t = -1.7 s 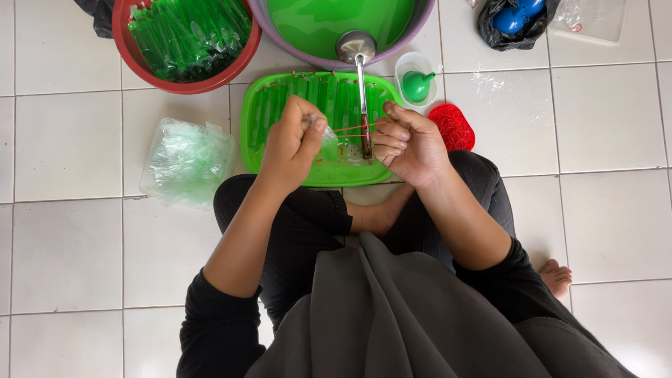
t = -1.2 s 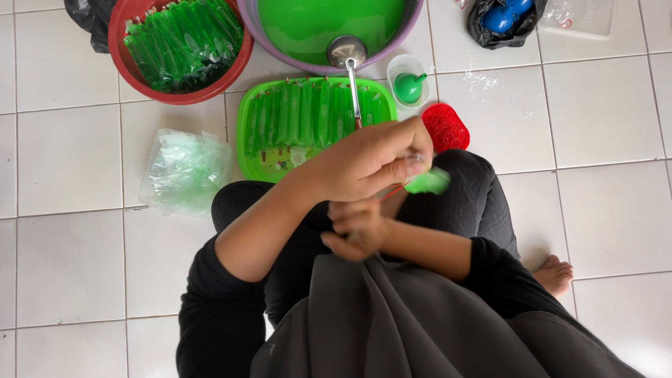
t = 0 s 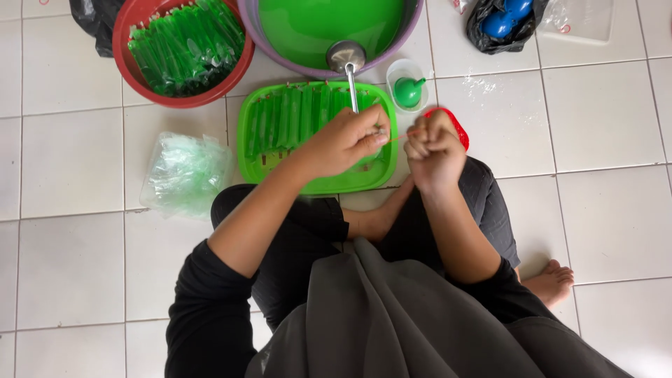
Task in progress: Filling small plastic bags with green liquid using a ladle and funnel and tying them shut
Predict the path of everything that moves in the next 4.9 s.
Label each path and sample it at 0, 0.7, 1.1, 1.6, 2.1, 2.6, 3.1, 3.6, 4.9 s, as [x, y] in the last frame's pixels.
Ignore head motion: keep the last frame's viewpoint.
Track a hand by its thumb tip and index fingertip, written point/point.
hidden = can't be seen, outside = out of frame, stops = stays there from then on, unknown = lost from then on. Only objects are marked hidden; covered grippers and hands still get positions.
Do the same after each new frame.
plastic tube bag filled with green liquid: [369, 156] [418, 204] [395, 148] [387, 172] [367, 204] [362, 197] [359, 201] [363, 195] [349, 174]
red rubber band: [398, 138] [388, 148] [383, 155] [382, 169] [368, 169] [355, 168] hidden hidden hidden
left hand: [388, 136]/[385, 137] [378, 132]/[385, 131] [365, 161]/[371, 163] [369, 184]/[371, 184] [373, 175]/[364, 179] [344, 175]/[347, 177] [351, 172]/[346, 177] [327, 174]/[328, 178] [355, 152]/[355, 129]
right hand: [427, 150]/[436, 141] [406, 195]/[407, 187] [418, 138]/[415, 122] [405, 147]/[423, 95] [361, 184]/[395, 111] [353, 179]/[369, 122] [352, 179]/[352, 155] [355, 179]/[351, 180] [351, 160]/[350, 151]

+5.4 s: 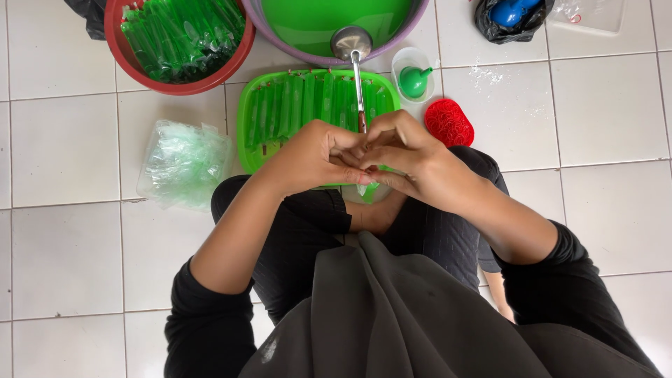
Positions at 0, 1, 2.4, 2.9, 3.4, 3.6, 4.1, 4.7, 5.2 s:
plastic tube bag filled with green liquid: [369, 189] [366, 158] [373, 165] [353, 169] [355, 172] [360, 163] [371, 149] [375, 160] [353, 182]
red rubber band: hidden [363, 150] hidden hidden [360, 131] [359, 132] [354, 133] [348, 136] [365, 141]
left hand: [374, 187]/[385, 144] [362, 159]/[360, 111] [366, 137]/[391, 138] [323, 170]/[316, 179] [367, 144]/[376, 123] [375, 148]/[375, 127] [373, 145]/[373, 120] [364, 148]/[362, 128] [367, 159]/[362, 156]
right hand: [364, 173]/[360, 162] [377, 177]/[410, 175] [367, 160]/[370, 122] [366, 161]/[368, 146] [361, 166]/[378, 160] [367, 162]/[386, 154] [384, 149]/[394, 118] [378, 149]/[385, 120] [361, 152]/[359, 154]

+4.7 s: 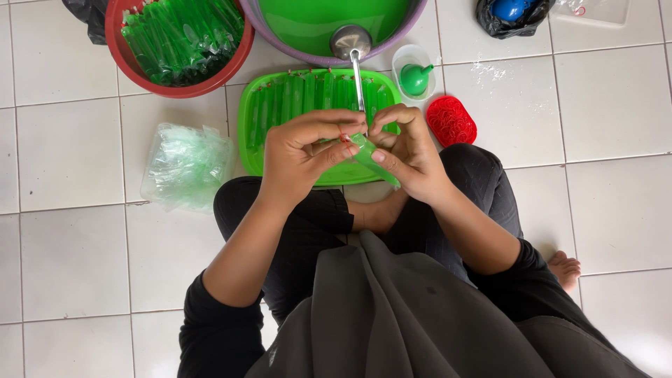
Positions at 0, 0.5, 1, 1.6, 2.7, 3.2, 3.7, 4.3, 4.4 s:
plastic tube bag filled with green liquid: [373, 161] [351, 183] [378, 176] [355, 183] [347, 198] [343, 189] [338, 163] [349, 107] [352, 106]
red rubber band: [345, 136] [363, 142] [380, 148] [378, 152] [371, 141] hidden hidden hidden hidden
left hand: [360, 149]/[359, 129] [364, 160]/[360, 157] [376, 153]/[372, 152] [362, 134]/[361, 146] [377, 164]/[367, 150] [373, 160]/[361, 143] [336, 154]/[317, 144] [345, 165]/[332, 142] [342, 155]/[337, 128]
right hand: [376, 149]/[382, 120] [358, 153]/[356, 155] [387, 146]/[384, 144] [402, 157]/[402, 151] [372, 142]/[414, 67] [364, 148]/[369, 93] [345, 192]/[347, 168] [351, 150]/[344, 134] [361, 160]/[354, 142]

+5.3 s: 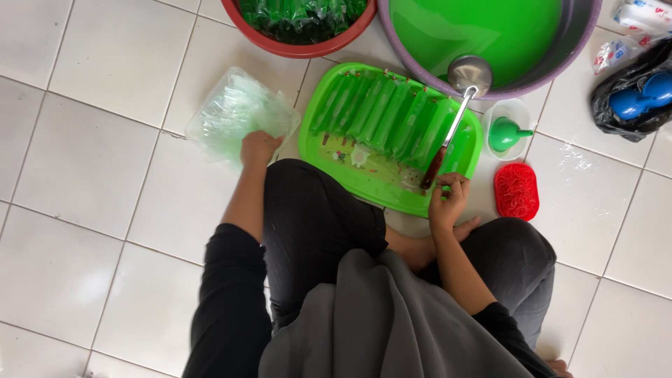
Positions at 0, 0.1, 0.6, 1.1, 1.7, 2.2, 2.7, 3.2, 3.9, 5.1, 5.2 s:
empty clear plastic bag: hidden hidden [237, 121] [211, 89] [415, 180] [393, 166] [380, 162] [417, 194] [448, 219] [431, 218] [426, 218]
green plastic funnel: [505, 133] [505, 133] [505, 133] [505, 133] [505, 133] [505, 133] [505, 133] [472, 166] [514, 208] [483, 205] [484, 204]
left hand: [285, 139]/[271, 141] [282, 145]/[268, 143] [254, 128]/[240, 134] [210, 100]/[210, 100] [399, 191]/[402, 186] [387, 166]/[384, 162] [378, 175]/[370, 172] [417, 210]/[413, 207] [439, 224]/[432, 222] [440, 217]/[435, 204] [440, 214]/[437, 202]
right hand: [443, 185]/[439, 179] [442, 186]/[438, 180] [442, 191]/[438, 186] [438, 196]/[434, 191] [419, 180]/[420, 173] [488, 158]/[499, 151] [508, 148]/[516, 131] [480, 190]/[489, 185] [487, 221]/[541, 200] [472, 229]/[494, 228] [473, 228]/[494, 225]

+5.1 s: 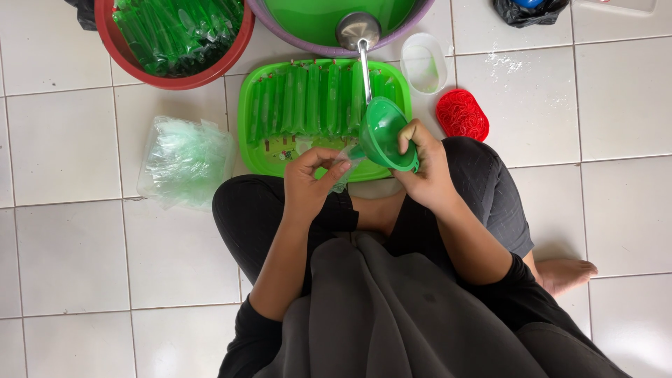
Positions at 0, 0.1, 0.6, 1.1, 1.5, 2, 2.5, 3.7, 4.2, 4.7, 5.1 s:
empty clear plastic bag: [345, 168] [343, 171] [339, 157] [333, 159] [318, 150] [303, 140] hidden hidden hidden hidden hidden
green plastic funnel: [385, 136] [385, 135] [380, 129] [366, 136] [324, 135] [287, 110] [286, 108] [297, 109] stops
metal ladle with brown handle: [365, 70] [365, 70] [365, 70] [365, 70] [365, 70] [368, 79] [368, 43] outside outside [353, 24] outside
left hand: [351, 164]/[344, 154] [352, 161]/[346, 152] [360, 151]/[355, 140] [359, 148]/[352, 142] [320, 139]/[315, 131] [294, 122]/[285, 116] [290, 126]/[287, 113] [297, 128]/[295, 113] [300, 118]/[301, 109] stops
right hand: [390, 163]/[404, 153] [390, 162]/[403, 150] [392, 155]/[395, 145] [389, 161]/[386, 142] [386, 134]/[388, 104] [369, 142]/[384, 132] [393, 100]/[396, 77] outside [408, 11]/outside [366, 53]/[365, 38] [323, 43]/[315, 20]

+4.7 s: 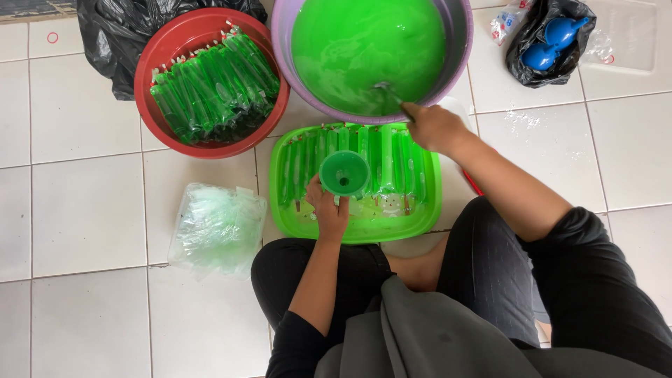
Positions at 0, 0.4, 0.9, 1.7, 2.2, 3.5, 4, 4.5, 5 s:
green plastic funnel: [343, 173] [341, 173] [341, 175] [336, 172] [332, 173] stops
metal ladle with brown handle: [395, 99] [340, 75] [353, 26] [427, 77] [349, 90] [427, 95] [373, 68] [431, 20] [422, 100]
left hand: [345, 187]/[344, 179] [343, 189]/[343, 181] [342, 188]/[337, 176] [339, 186]/[337, 178] [334, 190]/[335, 180] [330, 187]/[335, 176] stops
right hand: [409, 125]/[405, 110] [362, 114]/[353, 92] [379, 68]/[364, 39] [441, 99]/[444, 84] [366, 118]/[361, 99] [438, 95]/[443, 97] [404, 101]/[402, 83] [450, 64]/[449, 36] [430, 105]/[430, 98]

